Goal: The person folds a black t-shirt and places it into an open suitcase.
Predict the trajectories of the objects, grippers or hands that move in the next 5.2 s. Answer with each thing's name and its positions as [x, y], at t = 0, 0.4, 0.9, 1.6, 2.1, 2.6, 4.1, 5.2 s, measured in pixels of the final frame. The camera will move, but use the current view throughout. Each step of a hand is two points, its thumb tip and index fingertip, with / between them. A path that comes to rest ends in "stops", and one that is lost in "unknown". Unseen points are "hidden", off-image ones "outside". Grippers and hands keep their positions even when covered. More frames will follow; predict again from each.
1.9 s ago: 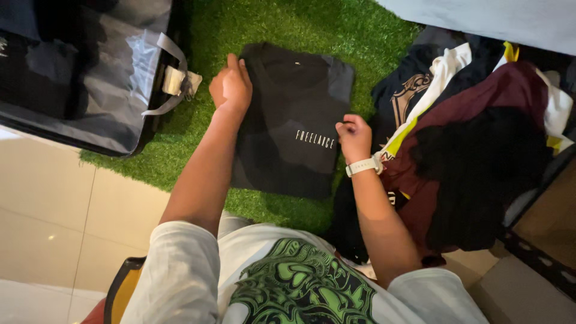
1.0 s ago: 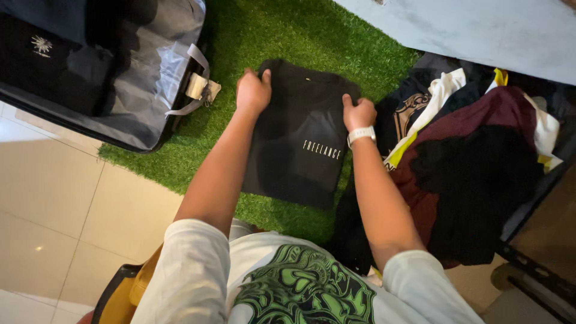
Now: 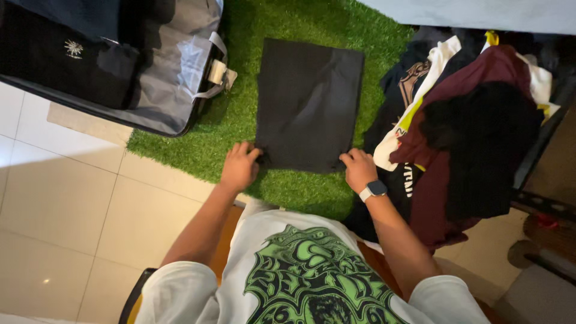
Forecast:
black Freelance t-shirt: [309, 106] [308, 103] [311, 105] [312, 102] [312, 101] [313, 101] [312, 107] [298, 128]
left hand: [255, 164]/[260, 150] [261, 148]/[254, 140] [267, 83]/[256, 76] [272, 71]/[265, 68] [267, 68]/[262, 69] [269, 67]/[264, 70] [305, 119]/[305, 92] [252, 173]/[254, 164]
right hand: [351, 165]/[343, 157] [342, 143]/[348, 131] [350, 110]/[360, 107] [352, 104]/[358, 105] [352, 103]/[358, 104] [353, 103]/[359, 103] [318, 118]/[329, 94] [331, 184]/[331, 178]

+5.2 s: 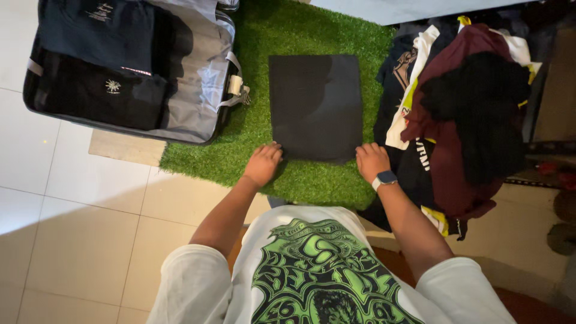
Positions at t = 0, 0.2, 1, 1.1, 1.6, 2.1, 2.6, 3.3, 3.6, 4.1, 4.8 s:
black Freelance t-shirt: [316, 108] [317, 116] [309, 121] [308, 121] [308, 121] [309, 119] [310, 119] [309, 120] [310, 113] stops
left hand: [280, 160]/[281, 151] [273, 161]/[275, 158] [272, 93]/[271, 93] [273, 96]/[270, 94] [266, 98]/[260, 94] [265, 104]/[259, 107] [298, 133]/[287, 103] [300, 133]/[290, 102] [313, 129]/[311, 101] [299, 118]/[289, 92] [290, 114]/[278, 89]
right hand: [358, 157]/[357, 151] [363, 166]/[362, 162] [349, 103]/[354, 101] [347, 106]/[353, 103] [350, 102]/[354, 92] [352, 108]/[355, 97] [320, 132]/[336, 103] [320, 131]/[335, 103] [311, 126]/[319, 99] [321, 121]/[331, 94] [324, 123]/[337, 93]

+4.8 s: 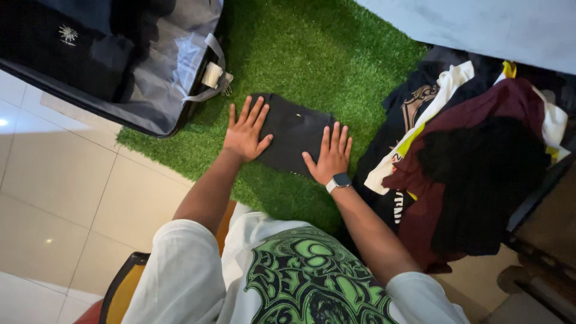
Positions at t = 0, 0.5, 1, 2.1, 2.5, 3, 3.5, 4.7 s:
black Freelance t-shirt: [291, 136] [293, 143] [293, 117] [283, 144] [282, 143] [281, 143] [281, 151] [283, 151]
left hand: [271, 135]/[266, 104] [260, 114]/[265, 100] [227, 124]/[236, 106] [271, 149]/[280, 115] [268, 149]/[280, 114] [269, 148]/[279, 115] [255, 160]/[264, 126] [230, 162]/[243, 148]
right hand: [305, 153]/[329, 127] [338, 145]/[341, 128] [339, 169]/[340, 154] [284, 151]/[301, 127] [283, 151]/[299, 126] [282, 151]/[299, 127] [286, 171]/[305, 149] [301, 193]/[297, 173]

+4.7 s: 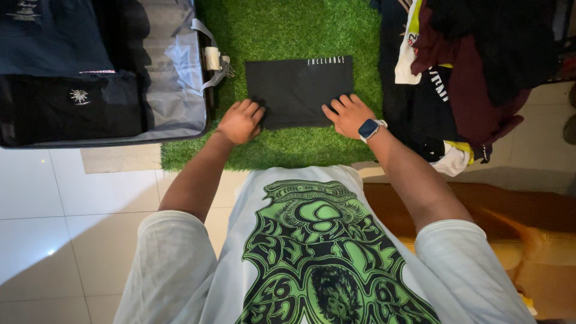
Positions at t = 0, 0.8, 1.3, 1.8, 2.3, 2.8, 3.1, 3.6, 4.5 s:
black Freelance t-shirt: [301, 93] [302, 110] [297, 101] [298, 104] [297, 106] [288, 99] [293, 93] [268, 73] [112, 107]
left hand: [259, 129]/[263, 108] [241, 96]/[241, 88] [266, 102]/[258, 84] [287, 121]/[278, 90] [287, 124]/[278, 91] [247, 101]/[230, 94] [249, 86]/[239, 95] [204, 91]/[203, 98] [53, 110]/[46, 114]
right hand: [338, 125]/[324, 107] [356, 88]/[348, 74] [326, 98]/[330, 82] [304, 117]/[308, 88] [305, 120]/[307, 90] [318, 93]/[331, 72] [327, 76]/[336, 74] [323, 48]/[331, 17] [159, 90]/[158, 70]

